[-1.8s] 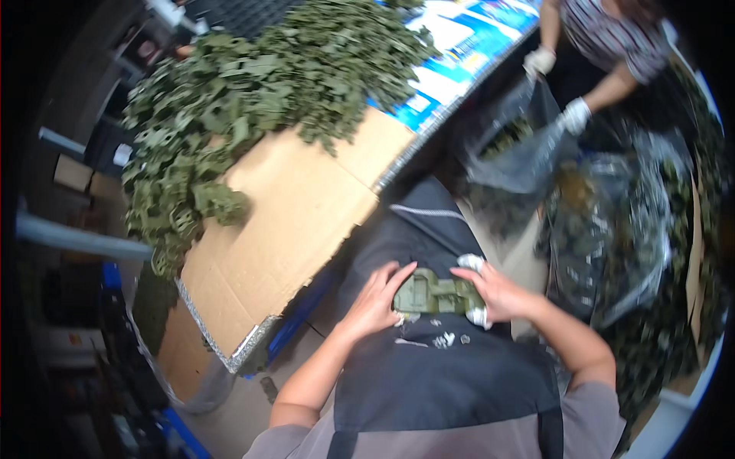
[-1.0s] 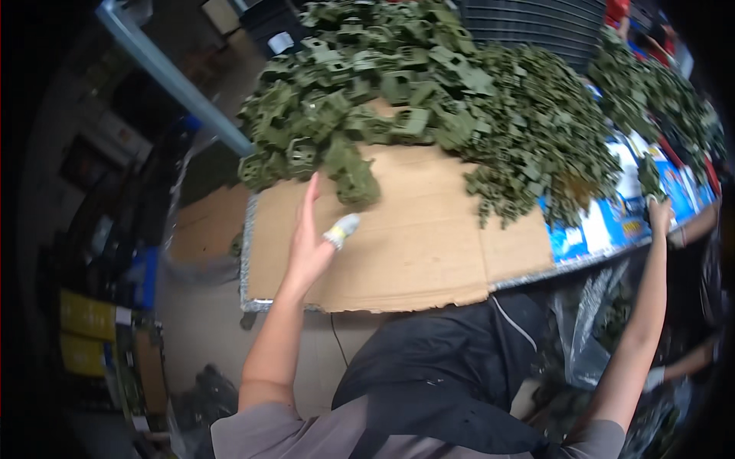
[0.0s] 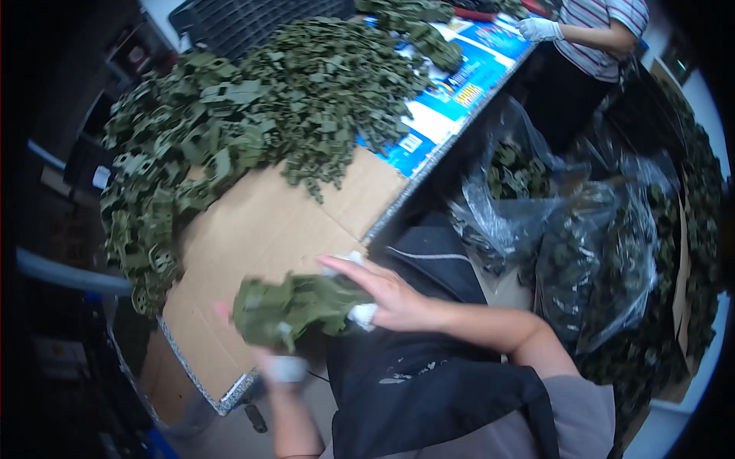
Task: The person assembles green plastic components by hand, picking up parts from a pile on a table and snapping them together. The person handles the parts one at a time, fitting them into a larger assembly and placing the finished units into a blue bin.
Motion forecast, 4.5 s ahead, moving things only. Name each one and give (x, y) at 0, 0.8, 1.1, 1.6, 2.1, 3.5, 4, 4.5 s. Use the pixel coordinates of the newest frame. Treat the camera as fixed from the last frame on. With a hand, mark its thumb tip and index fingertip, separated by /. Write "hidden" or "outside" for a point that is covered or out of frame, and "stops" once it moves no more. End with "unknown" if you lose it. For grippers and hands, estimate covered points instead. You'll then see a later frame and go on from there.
green toy vehicle upper shell: (304, 303) (291, 236) stops
green toy vehicle chassis: (293, 321) (334, 353) (361, 344) (374, 352) (374, 345) (376, 330) (386, 333) (387, 335)
small green plastic peg block: hidden (372, 115) (383, 196) (400, 324) (394, 316) (385, 294) (391, 295) (392, 296)
small green plastic peg block: hidden hidden hidden hidden hidden (407, 142) (408, 353) (403, 358)
left hand: (282, 332)/(246, 296) (343, 372)/(325, 314) (361, 338)/(358, 304) (385, 346)/(389, 322) (387, 342)/(389, 322) (361, 316)/(388, 311) (373, 317)/(381, 304) (382, 317)/(381, 302)
right hand: (346, 314)/(323, 256) (354, 127)/(365, 116) (363, 136)/(370, 120) (420, 332)/(403, 325) (406, 325)/(393, 318) (426, 139)/(414, 128) (437, 353)/(411, 352) (423, 360)/(413, 356)

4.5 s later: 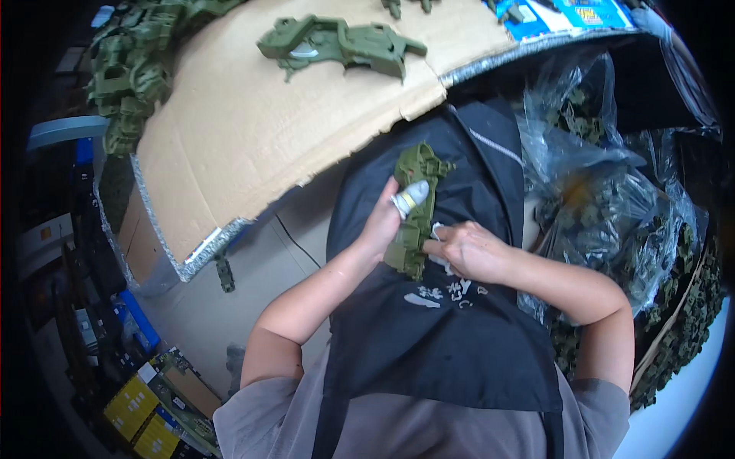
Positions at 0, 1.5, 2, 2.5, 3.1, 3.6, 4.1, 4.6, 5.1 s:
green toy vehicle upper shell: (339, 46) (331, 124) (332, 144) (399, 243) (390, 246) (388, 245) (398, 230) (414, 235) (448, 224)
green toy vehicle chassis: (413, 211) (317, 144) (323, 165) hidden hidden hidden hidden hidden hidden
left hand: (418, 187)/(418, 168) (339, 144)/(293, 115) (347, 159)/(337, 118) (390, 260)/(425, 205) (401, 255)/(429, 215) (395, 257)/(421, 216) (359, 264)/(357, 204) (382, 252)/(393, 205) (428, 253)/(439, 183)
right hand: (447, 258)/(438, 249) (407, 194)/(398, 117) (410, 209)/(402, 133) (458, 248)/(438, 208) (460, 256)/(437, 213) (448, 246)/(423, 215) (380, 252)/(360, 196) (426, 234)/(386, 192) (479, 256)/(469, 187)

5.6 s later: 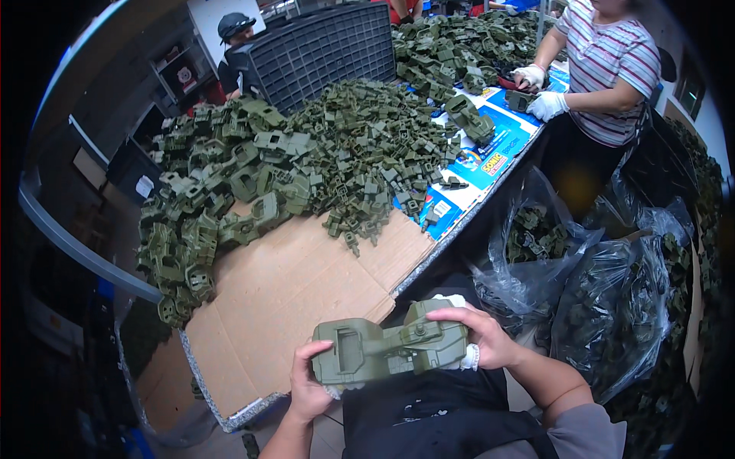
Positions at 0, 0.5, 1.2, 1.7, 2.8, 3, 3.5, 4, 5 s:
green toy vehicle upper shell: (390, 348) (480, 99) hidden hidden hidden hidden hidden hidden hidden
green toy vehicle upper shell: hidden (198, 240) (319, 338) (304, 328) (318, 302) stops
green toy vehicle chassis: hidden hidden (295, 330) (299, 343) (388, 387) (388, 391) (392, 394) (385, 376) (399, 386)
small green plastic peg block: hidden hidden hidden hidden (422, 339) (413, 367) (414, 368) (396, 340) (407, 351)
small green plastic peg block: hidden hidden (440, 212) (440, 212) (440, 212) (440, 212) (440, 212) (440, 215) (416, 408)
left hand: (360, 387)/(324, 340) (254, 285)/(224, 250) (282, 389)/(271, 360) (340, 362)/(273, 333) (389, 370)/(398, 361) (401, 382)/(406, 367) (409, 392)/(410, 369) (371, 363)/(383, 353) (394, 368)/(395, 357)
right hand: (440, 369)/(429, 313) (491, 107)/(495, 89) (343, 296)/(302, 271) (351, 357)/(314, 297) (447, 334)/(438, 323) (429, 377)/(418, 366) (429, 374)/(416, 368) (444, 219)/(429, 210) (432, 408)/(420, 406)

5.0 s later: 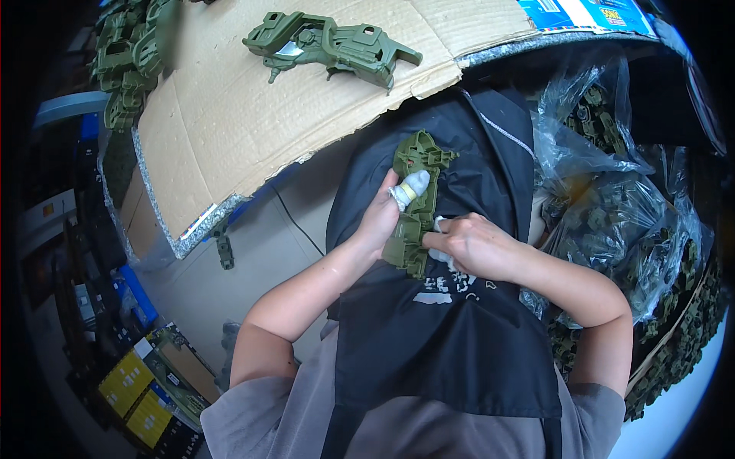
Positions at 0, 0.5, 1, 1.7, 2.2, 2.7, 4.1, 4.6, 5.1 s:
green toy vehicle upper shell: (330, 48) (330, 48) (305, 130) (392, 238) (393, 239) (402, 220) (425, 218) (438, 189) (471, 188)
green toy vehicle chassis: (416, 204) (313, 192) (286, 153) hidden hidden hidden hidden (434, 206) (479, 205)
small green plastic peg block: (425, 241) (371, 220) hidden hidden hidden hidden hidden hidden hidden
left hand: (417, 176)/(419, 160) (278, 192)/(319, 149) (336, 156)/(295, 123) (400, 256)/(435, 191) (397, 252)/(429, 200) (366, 249)/(361, 188) (388, 229)/(387, 190) (422, 258)/(361, 150) (438, 238)/(421, 127)
right hand: (451, 252)/(437, 244) (370, 75)/(334, 26) (371, 217)/(356, 149) (454, 253)/(434, 199) (451, 248)/(432, 210) (391, 239)/(368, 182) (437, 202)/(380, 168) (468, 197)/(453, 109) (520, 221)/(527, 147)

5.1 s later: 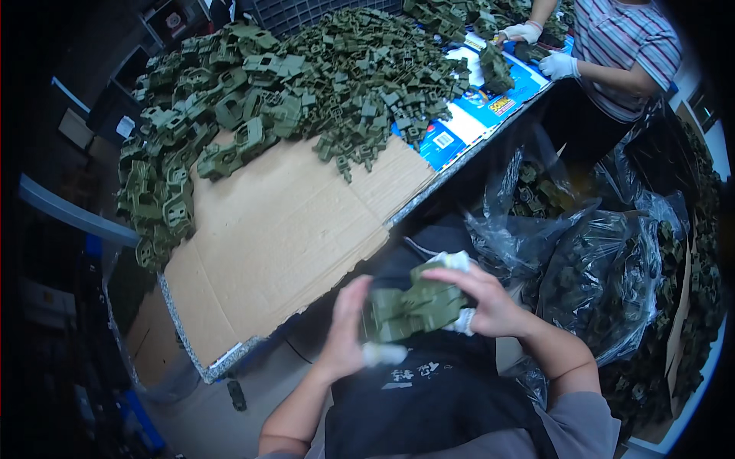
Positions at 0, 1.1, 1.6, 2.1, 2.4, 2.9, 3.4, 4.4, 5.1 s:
green toy vehicle upper shell: (416, 308) (463, 32) hidden hidden hidden hidden hidden hidden hidden
green toy vehicle upper shell: (235, 149) (237, 149) (282, 221) (278, 210) (302, 233) stops
green toy vehicle chassis: hidden hidden (280, 228) (215, 312) (298, 331) (354, 338) (374, 348) (376, 347) (368, 339)
small green plastic peg block: hidden hidden hidden hidden hidden (360, 158) (401, 312) (398, 317) (376, 298)
left hand: (399, 347)/(366, 280) (239, 165)/(240, 146) (295, 293)/(240, 265) (251, 323)/(192, 314) (264, 332)/(307, 308) (362, 343)/(346, 294) (390, 331)/(393, 310) (392, 342)/(394, 317) (358, 327)/(364, 310)
right hand: (451, 317)/(429, 270) (482, 51)/(479, 27) (314, 248)/(304, 181) (323, 258)/(304, 181) (354, 159)/(335, 141) (376, 167)/(361, 147) (416, 318)/(407, 305) (418, 326)/(402, 319) (410, 178)/(407, 163)

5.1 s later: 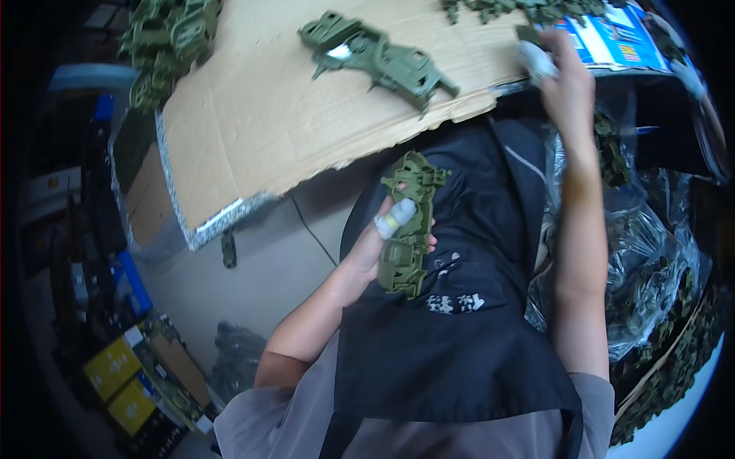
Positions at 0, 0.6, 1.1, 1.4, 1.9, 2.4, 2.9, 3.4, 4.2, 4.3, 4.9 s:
green toy vehicle upper shell: (377, 61) (377, 61) (377, 61) (364, 68) (324, 152) (407, 255) (404, 254) (398, 251) (418, 241) (425, 239) (476, 208)
green toy vehicle chassis: (409, 224) (413, 228) (347, 205) (288, 159) (316, 174) hidden hidden hidden hidden hidden hidden
small green plastic peg block: (434, 177) (440, 181) (359, 129) (272, 88) hidden hidden hidden hidden hidden hidden hidden
small green plastic peg block: (529, 37) (424, 265) (400, 237) (354, 167) hidden hidden hidden hidden hidden hidden hidden
left hand: (403, 205)/(411, 186) (408, 204)/(415, 190) (319, 197)/(360, 169) (269, 164)/(286, 128) (336, 167)/(331, 136) (421, 273)/(451, 215) (405, 262)/(444, 221) (416, 263)/(438, 216) (383, 258)/(395, 207) (388, 258)/(400, 210) (459, 242)/(475, 165)
right hand: (533, 55)/(537, 38) (449, 275)/(436, 266) (431, 122)/(415, 61) (415, 157)/(418, 101) (423, 235)/(412, 154) (463, 265)/(448, 223) (462, 260)/(441, 227) (456, 254)/(437, 225) (428, 245)/(388, 193) (433, 243)/(397, 196) (515, 215)/(511, 146)

